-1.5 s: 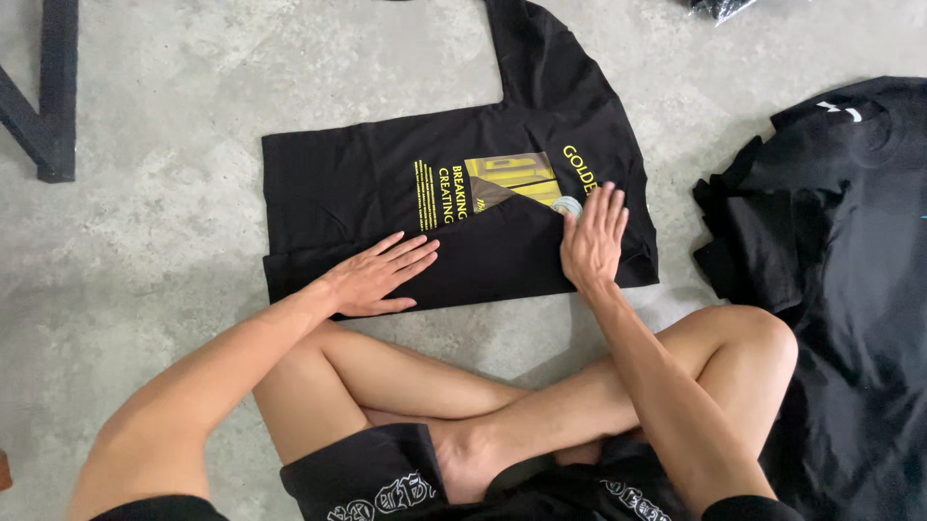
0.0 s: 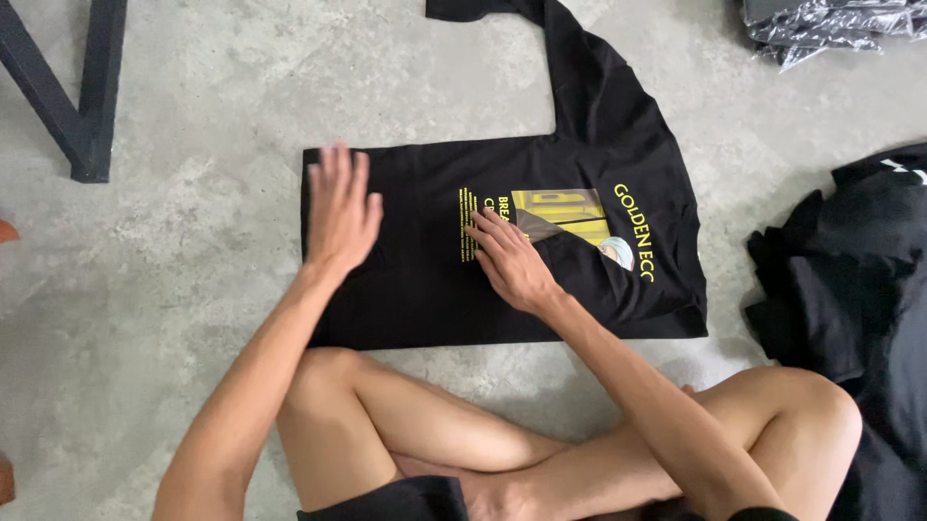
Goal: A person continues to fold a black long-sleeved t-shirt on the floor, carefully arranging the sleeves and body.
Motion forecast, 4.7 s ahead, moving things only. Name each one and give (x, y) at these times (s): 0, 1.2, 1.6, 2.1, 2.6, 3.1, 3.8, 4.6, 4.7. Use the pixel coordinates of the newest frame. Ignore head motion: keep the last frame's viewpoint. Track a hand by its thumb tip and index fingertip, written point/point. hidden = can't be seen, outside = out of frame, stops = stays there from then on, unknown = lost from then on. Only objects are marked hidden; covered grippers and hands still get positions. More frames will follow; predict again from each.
left hand: (378, 198)/(367, 155) (476, 210)/(451, 161) (447, 201)/(430, 156) (354, 171)/(336, 137) (342, 163)/(335, 153) (412, 194)/(399, 176) stops
right hand: (475, 253)/(464, 230) (718, 121)/(737, 114) (502, 197)/(506, 156) (530, 162)/(524, 141) (616, 99)/(631, 77) (517, 159)/(533, 158) (501, 160)/(506, 154) (711, 187)/(717, 174) (689, 203)/(696, 195)

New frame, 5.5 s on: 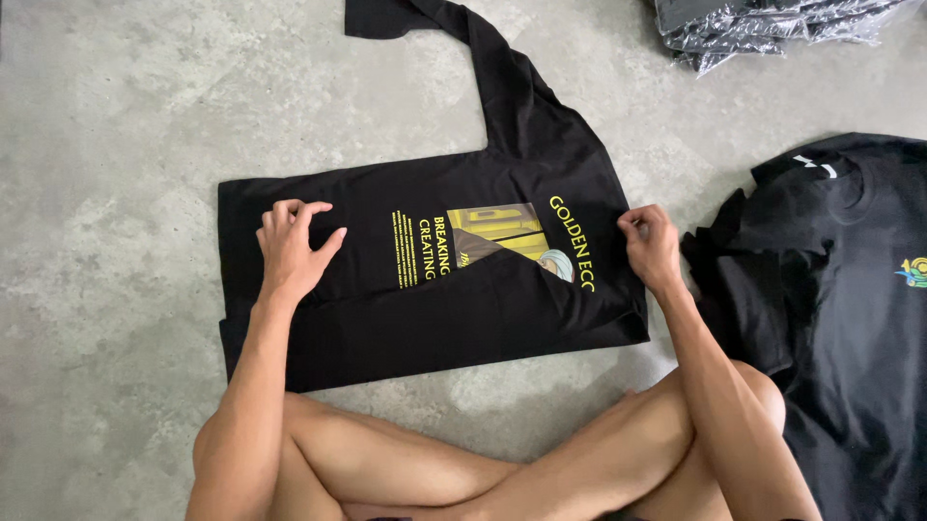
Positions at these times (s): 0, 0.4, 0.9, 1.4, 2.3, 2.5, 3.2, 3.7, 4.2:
left hand: (342, 234)/(328, 212) (342, 233)/(327, 212) (343, 233)/(329, 213) (342, 232)/(327, 212) (338, 230)/(328, 213) (338, 230)/(326, 213) (338, 230)/(328, 213) (331, 228)/(323, 209) (282, 204)/(267, 196)
right hand: (617, 223)/(620, 222) (603, 223)/(606, 217) (596, 212)/(600, 212) (635, 211)/(657, 178) (602, 236)/(618, 197) (621, 217)/(640, 195) (609, 223)/(615, 216) (653, 160)/(677, 149) (519, 100)/(553, 65)

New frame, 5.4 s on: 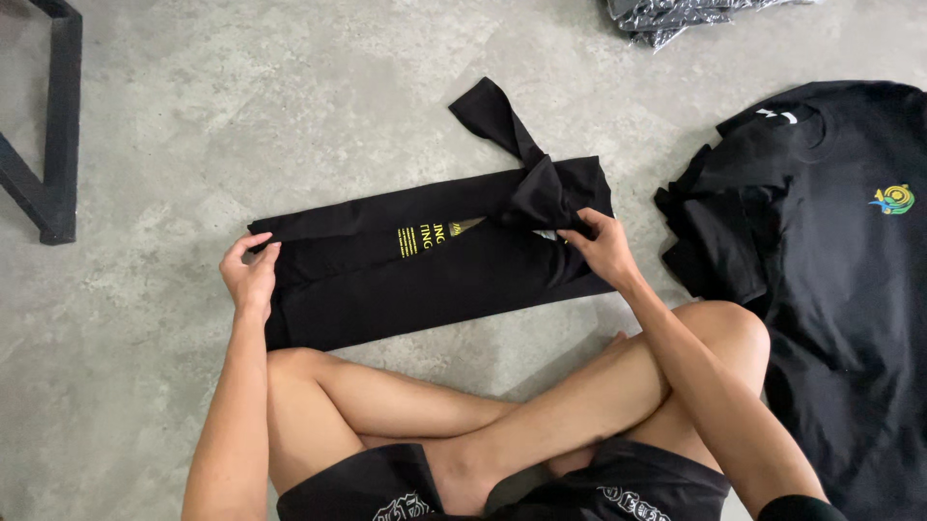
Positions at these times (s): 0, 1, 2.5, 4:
left hand: (274, 243)/(267, 232) (254, 224)/(224, 232) (347, 203)/(344, 189) (349, 292)/(340, 271)
right hand: (558, 233)/(564, 223) (610, 183)/(613, 189) (708, 163)/(709, 142) (574, 260)/(586, 244)

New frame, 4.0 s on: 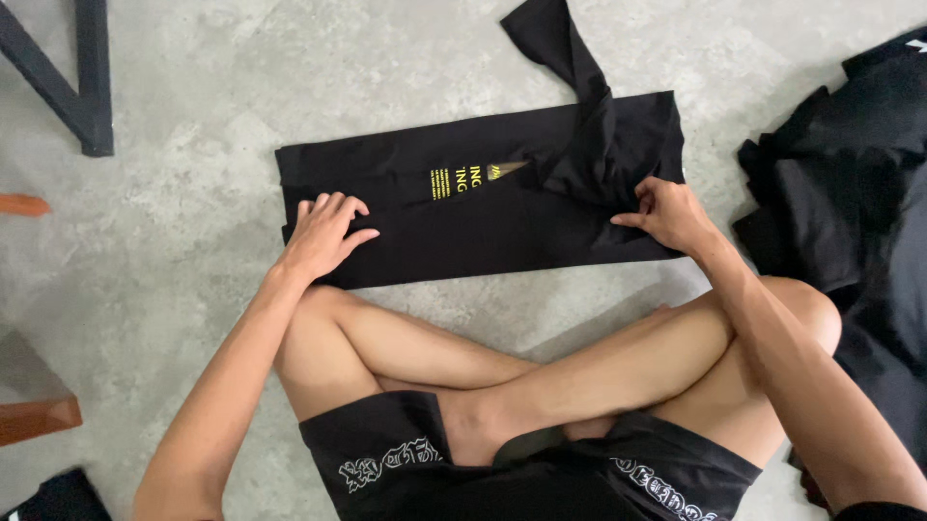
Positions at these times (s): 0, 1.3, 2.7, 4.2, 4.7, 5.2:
left hand: (372, 233)/(364, 210) (370, 275)/(363, 259) (393, 245)/(376, 242) (327, 193)/(346, 155) (318, 203)/(333, 170) (361, 186)/(359, 158)
right hand: (620, 220)/(638, 203) (662, 225)/(658, 209) (667, 208)/(659, 211) (619, 200)/(594, 162) (658, 204)/(634, 147) (650, 219)/(646, 151)

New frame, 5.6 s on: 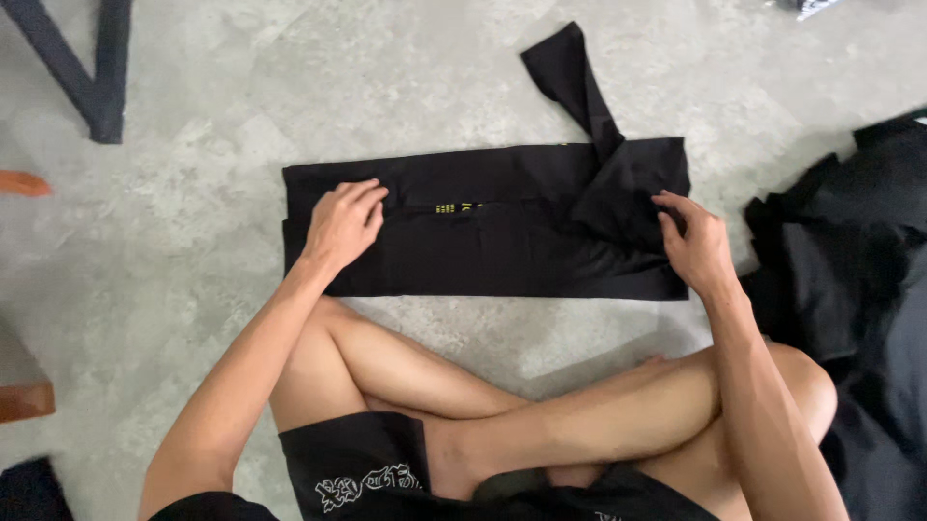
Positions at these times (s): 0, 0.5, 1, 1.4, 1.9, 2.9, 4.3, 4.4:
left hand: (374, 199)/(380, 187) (319, 168)/(305, 181) (312, 159)/(288, 156) (310, 156)/(288, 151) (315, 176)/(298, 179) (313, 167)/(285, 145) (276, 153)/(253, 128) (356, 171)/(351, 136)
right hand: (666, 214)/(656, 195) (658, 206)/(657, 197) (670, 186)/(684, 198) (675, 193)/(682, 202) (667, 196)/(687, 200) (682, 196)/(699, 197) (491, 210)/(494, 169) (491, 210)/(494, 168)

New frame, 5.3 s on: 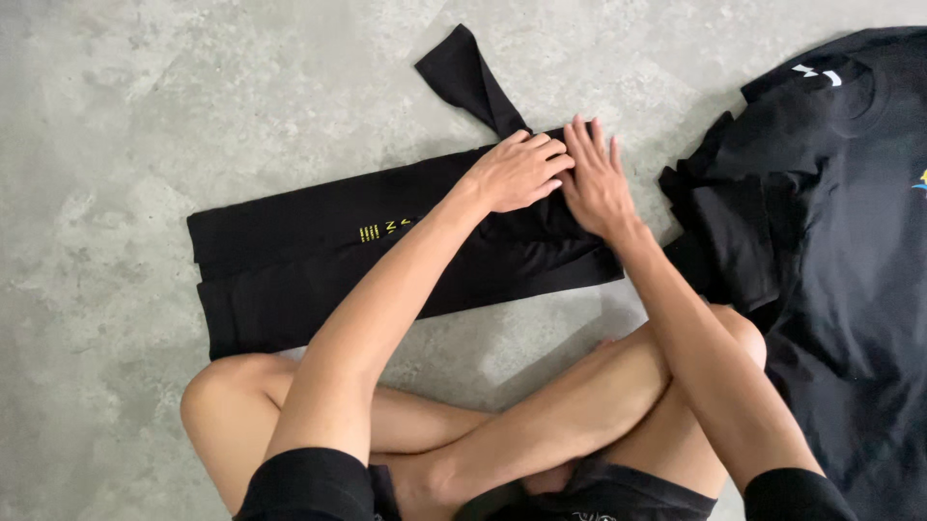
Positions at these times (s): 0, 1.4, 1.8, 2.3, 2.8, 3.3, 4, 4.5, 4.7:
black long-sleeved t-shirt with yellow print: (410, 239) (432, 241) (432, 242) (435, 248) stops
left hand: (555, 184)/(562, 162) (540, 342)/(531, 320) (488, 331)/(480, 336) (454, 387)/(450, 384) outside (511, 456)/(501, 459) outside/(529, 500) outside/(522, 515) outside
right hand: (559, 168)/(572, 126) (556, 185)/(559, 147) stops

